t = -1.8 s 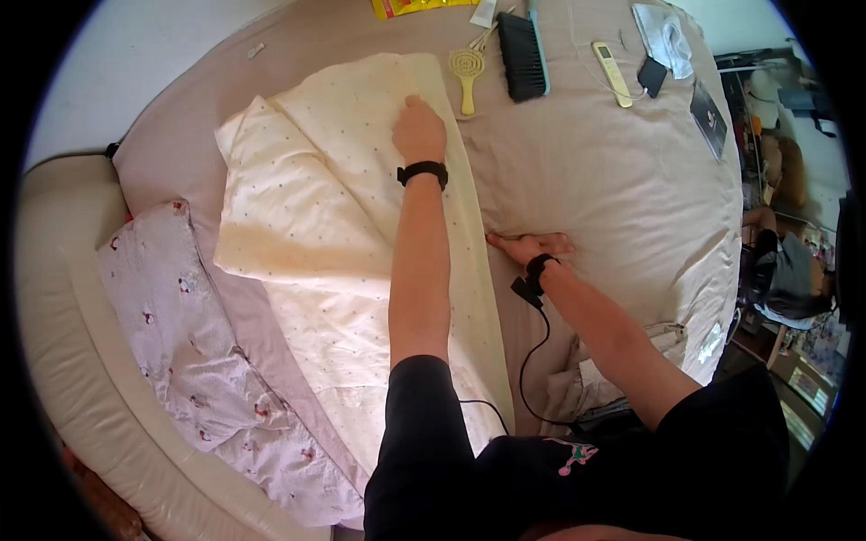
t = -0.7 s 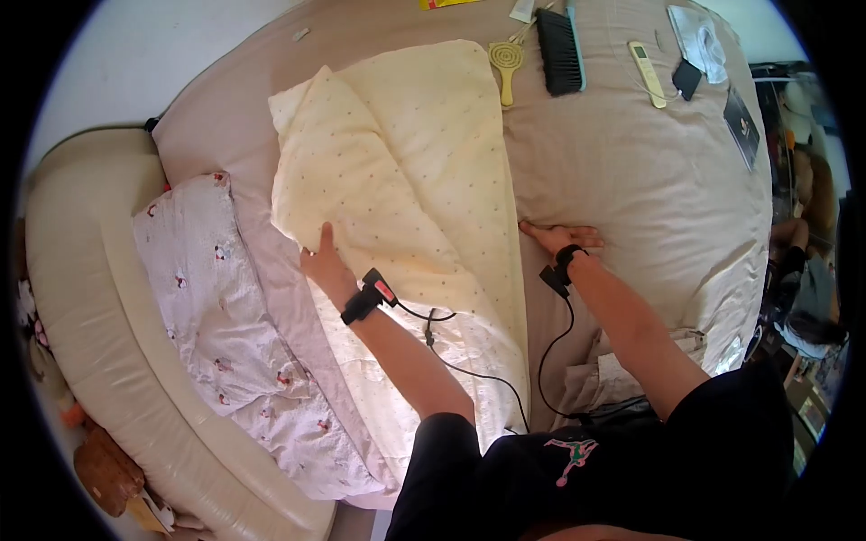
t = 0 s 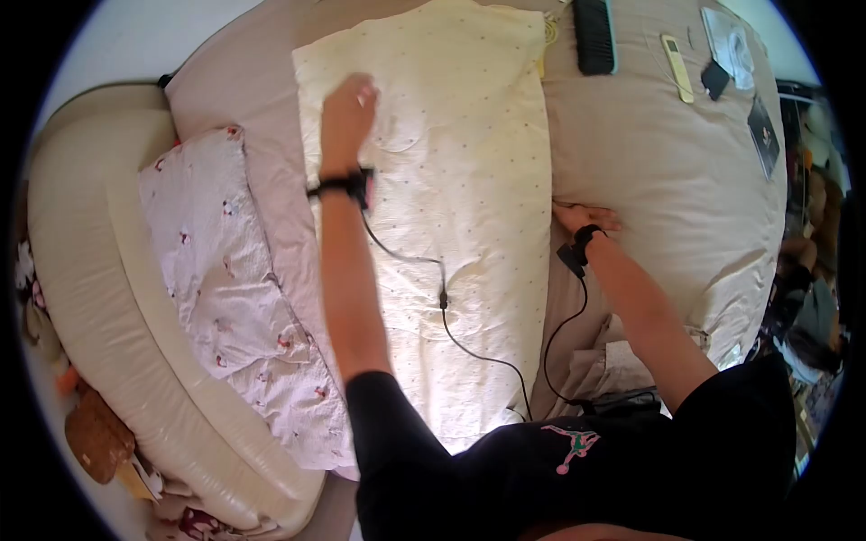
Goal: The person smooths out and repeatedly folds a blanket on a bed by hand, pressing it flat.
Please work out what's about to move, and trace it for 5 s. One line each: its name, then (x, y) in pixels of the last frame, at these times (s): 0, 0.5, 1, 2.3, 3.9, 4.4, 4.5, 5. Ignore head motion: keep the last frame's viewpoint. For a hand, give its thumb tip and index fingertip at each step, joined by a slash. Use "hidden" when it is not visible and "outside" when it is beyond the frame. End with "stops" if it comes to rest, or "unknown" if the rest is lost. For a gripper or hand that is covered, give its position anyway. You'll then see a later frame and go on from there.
pale yellow dotted blanket: (447, 230) (440, 198) (441, 201) (433, 299) hidden hidden hidden (463, 447)
left hand: (373, 89)/(369, 80) (304, 47)/(314, 42) (289, 61)/(264, 41) (352, 353)/(351, 360) unknown
right hand: (547, 200)/(590, 213) (542, 205)/(574, 211) (546, 197)/(608, 211) (538, 190)/(565, 174) unknown

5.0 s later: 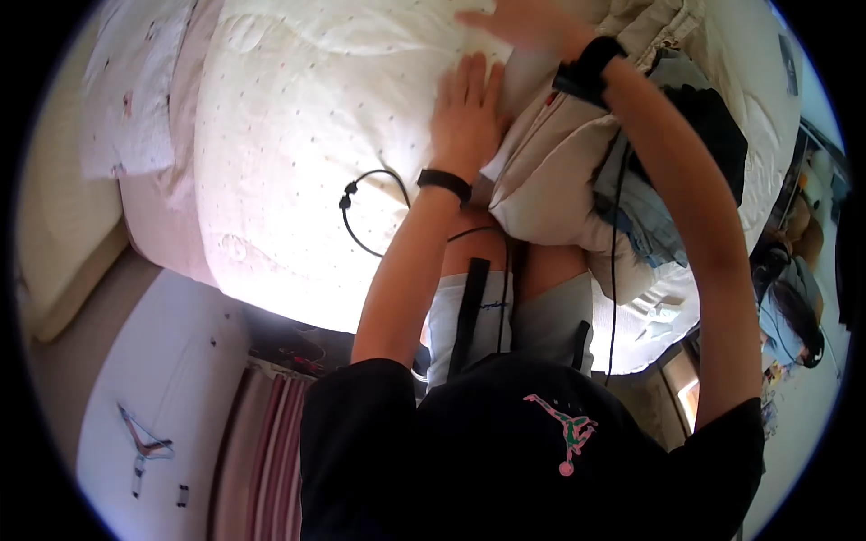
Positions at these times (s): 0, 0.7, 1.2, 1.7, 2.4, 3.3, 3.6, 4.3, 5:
pale yellow dotted blanket: (338, 108) (345, 219) (319, 219) (314, 186) (327, 156) (307, 218) (307, 208) (313, 214) (309, 216)
left hand: (509, 110)/(499, 67) (374, 319)/(361, 319) (379, 332)/(377, 330) (341, 323)/(352, 309) (335, 318)/(348, 292) (352, 334)/(381, 315) (346, 340)/(343, 320) (335, 382)/(326, 364) (339, 391)/(331, 377)
right hand: (469, 8)/outside (443, 172)/(428, 171) (456, 173)/(451, 173) (440, 175)/(437, 160) (398, 220)/(398, 211) (391, 221)/(387, 216) (394, 224)/(390, 216) (397, 218)/(392, 213) (403, 208)/(397, 204)

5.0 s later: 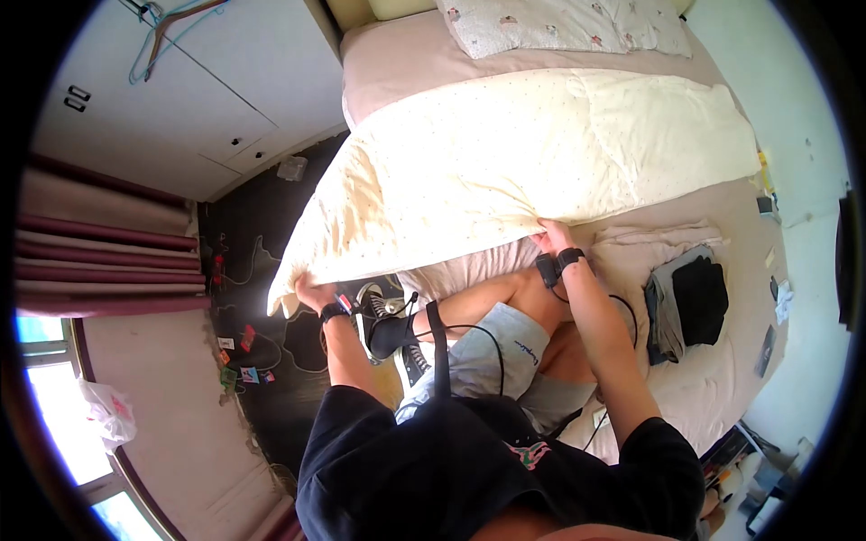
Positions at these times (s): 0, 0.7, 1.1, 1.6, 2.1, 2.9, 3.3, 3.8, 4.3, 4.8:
pale yellow dotted blanket: (528, 151) (520, 159) (581, 153) (564, 160) (545, 170) (549, 189) (512, 213) (470, 126) (298, 89) outside
left hand: (296, 272)/(301, 260) (326, 233)/(317, 210) (477, 214)/(488, 203) (457, 224)/(456, 233) (441, 230)/(415, 232) (454, 262)/(454, 258) (464, 316)/(468, 290) (413, 220)/(403, 199) (243, 182)/(233, 171) (155, 107)/(164, 88)
right hand: (538, 217)/(533, 215) (531, 195)/(541, 187) (464, 211)/(487, 156) (488, 208)/(476, 188) (478, 190)/(467, 190) (470, 242)/(458, 233) (468, 308)/(441, 244) (425, 173)/(393, 151) (234, 172)/(230, 161) (152, 215)/(144, 183)

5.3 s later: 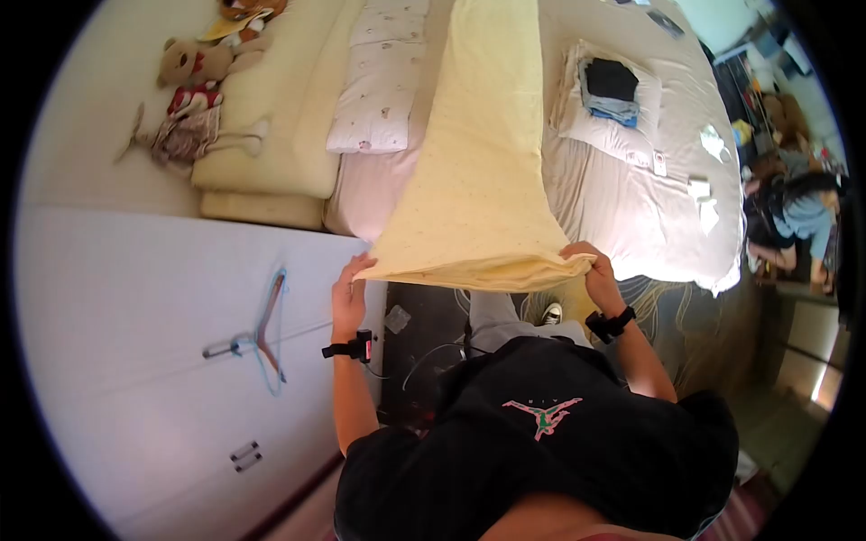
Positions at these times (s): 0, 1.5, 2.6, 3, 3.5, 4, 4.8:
pale yellow dotted blanket: (480, 142) (464, 84) (477, 144) (480, 145) (481, 145) (474, 160) (470, 172)
left hand: (361, 273)/(369, 267) (408, 85)/(409, 84) (427, 155)/(428, 160) (424, 188)/(424, 194) (416, 196)/(419, 201) (408, 204)/(410, 209) (411, 185)/(410, 188)
right hand: (577, 264)/(566, 260) (542, 103)/(544, 101) (533, 179)/(534, 184) (533, 203)/(536, 209) (535, 210)/(534, 213) (530, 227)/(529, 232) (528, 206)/(532, 210)

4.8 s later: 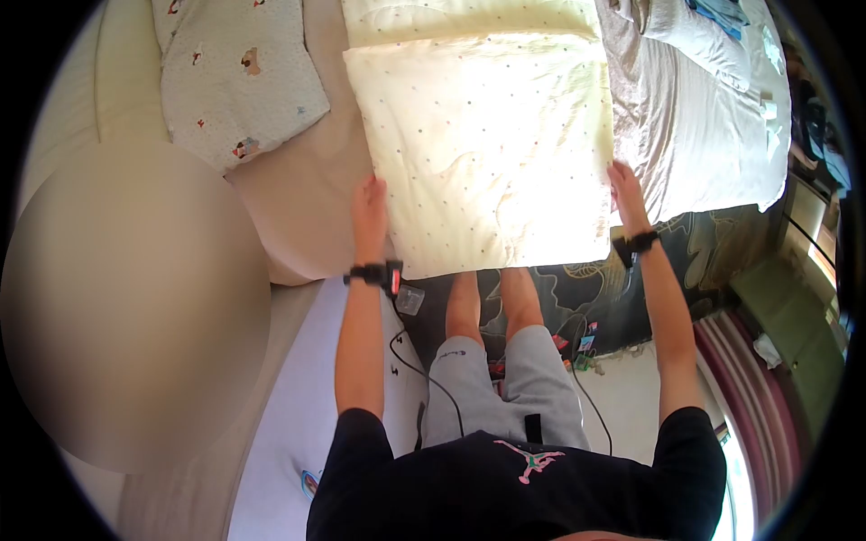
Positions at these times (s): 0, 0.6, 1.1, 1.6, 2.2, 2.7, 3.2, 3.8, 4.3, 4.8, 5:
pale yellow dotted blanket: (487, 115) (491, 122) (501, 146) (502, 168) (507, 191) (506, 198) (498, 199) (498, 197) (494, 182) outside outside
left hand: (379, 183)/(375, 180) (372, 72)/(370, 74) (401, 212)/(399, 204) (403, 255)/(404, 251) (418, 274)/(419, 265) (424, 284)/(421, 270) (416, 272)/(417, 267) (414, 263)/(413, 250) (393, 253)/(395, 250) (381, 278)/(383, 278) (356, 257)/(362, 256)
right hand: (610, 169)/(606, 165) (601, 67)/(597, 68) (598, 202)/(598, 195) (594, 239)/(591, 235) (603, 253)/(598, 246) (599, 259)/(593, 249) (597, 242)/(592, 239) (621, 229)/(602, 225) (595, 224)/(584, 220) (651, 304)/(641, 307) (685, 312)/(676, 312)

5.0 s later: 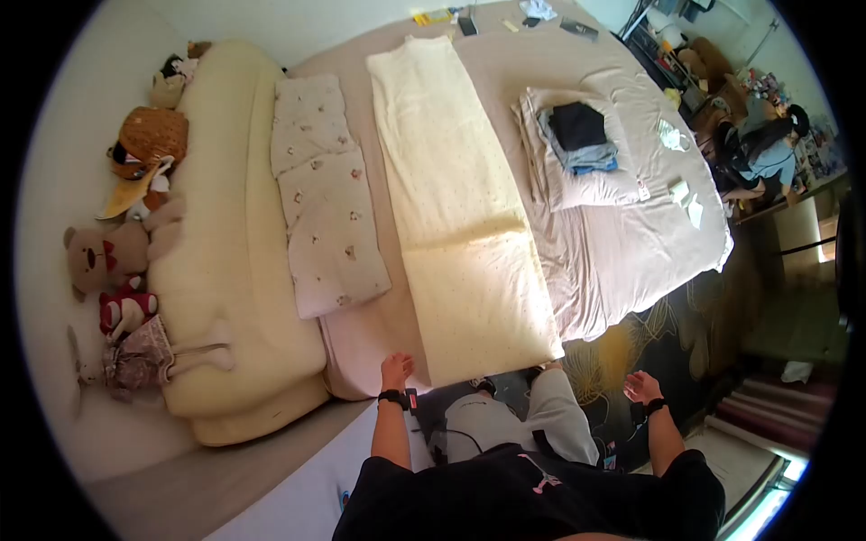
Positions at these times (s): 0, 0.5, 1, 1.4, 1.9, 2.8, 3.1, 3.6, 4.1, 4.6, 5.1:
pale yellow dotted blanket: (460, 210) (460, 210) (460, 210) (460, 210) (460, 210) (460, 210) (460, 210) (460, 210) (460, 210) (424, 103) (424, 104)
left hand: (403, 354)/(406, 355) (440, 307)/(439, 305) (560, 366)/(557, 366) (529, 400)/(527, 402) (446, 343)/(444, 341) (494, 376)/(490, 383) (506, 59)/(496, 70) outside (370, 13)/(361, 17) (379, 92)/(379, 95) (378, 96)/(368, 97)
right hand: (638, 370)/(632, 373) (685, 278)/(679, 281) (695, 266)/(689, 268) (635, 281)/(629, 285) (641, 203)/(637, 207) (579, 43)/(574, 44) (650, 35)/(641, 34) (616, 10)/(605, 6) (499, 60)/(502, 69) (483, 72)/(494, 84) (483, 72)/(494, 86)

